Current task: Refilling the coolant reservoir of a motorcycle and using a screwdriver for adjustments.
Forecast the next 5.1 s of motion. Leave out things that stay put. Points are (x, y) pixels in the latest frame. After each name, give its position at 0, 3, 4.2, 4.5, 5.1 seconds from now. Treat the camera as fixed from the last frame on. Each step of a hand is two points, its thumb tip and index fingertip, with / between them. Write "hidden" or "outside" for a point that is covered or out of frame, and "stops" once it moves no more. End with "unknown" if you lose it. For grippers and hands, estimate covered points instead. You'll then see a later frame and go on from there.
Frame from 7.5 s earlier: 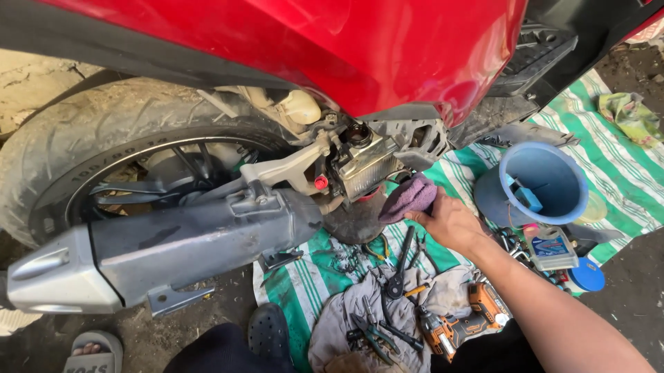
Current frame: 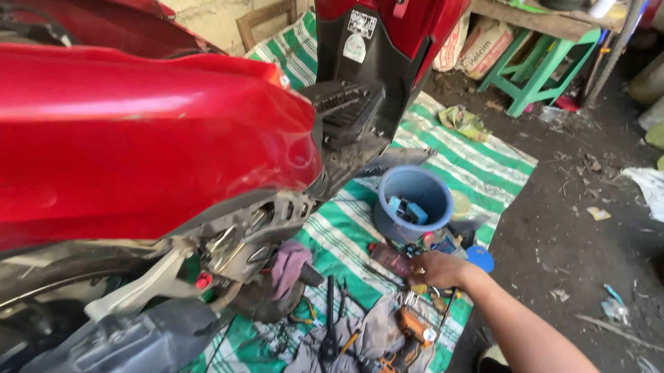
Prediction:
metal radiator cap: hidden (346, 326) (175, 219) (186, 205) hidden
right hand: (411, 279)/(406, 267) (368, 323)/(332, 303) (319, 352)/(311, 350) (326, 353)/(316, 353) (331, 350)/(322, 352)

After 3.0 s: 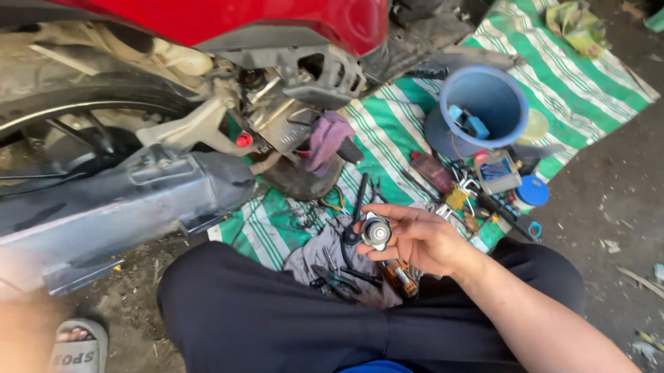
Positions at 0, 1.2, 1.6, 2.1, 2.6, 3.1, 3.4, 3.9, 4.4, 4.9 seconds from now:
metal radiator cap: (377, 232) (225, 85) (237, 80) hidden hidden hidden hidden hidden (253, 83) (251, 83)
left hand: outside/(181, 320) (236, 108)/(218, 73) (258, 93)/(231, 85) (253, 99)/(232, 81) (236, 93)/(213, 82) (236, 91)/(218, 77) (253, 91)/(230, 85) (250, 97)/(229, 91) (238, 85)/(237, 86) (225, 89)/(224, 72)
right hand: (400, 235)/(367, 208) (344, 249)/(336, 247) (350, 252)/(340, 250) (356, 250)/(347, 251) (361, 252)/(352, 253) (361, 253)/(352, 254) (361, 254)/(351, 254) (362, 254)/(352, 255) (367, 256)/(356, 257) (371, 258)/(361, 258)

